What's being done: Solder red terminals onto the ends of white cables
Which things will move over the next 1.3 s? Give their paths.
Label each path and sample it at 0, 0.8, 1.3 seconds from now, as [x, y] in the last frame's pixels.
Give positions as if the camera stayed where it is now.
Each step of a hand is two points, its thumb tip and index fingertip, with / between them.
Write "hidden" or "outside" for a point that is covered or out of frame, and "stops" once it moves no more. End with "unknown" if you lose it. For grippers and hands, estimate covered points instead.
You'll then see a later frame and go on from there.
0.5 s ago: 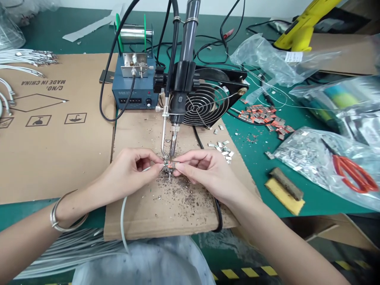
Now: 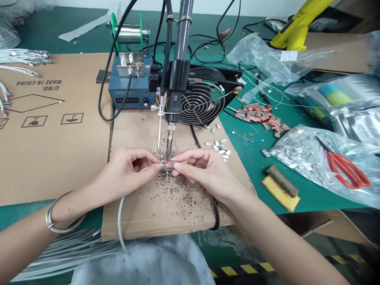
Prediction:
white cable: [120, 211] [119, 211] [124, 267]
small red terminal with metal tip: [170, 165] [168, 166] [186, 198]
left hand: [160, 167]/[161, 169] [159, 168]/[159, 170] [175, 205]/[171, 205]
right hand: [172, 167]/[171, 165] [168, 167]/[167, 166] [188, 199]/[185, 195]

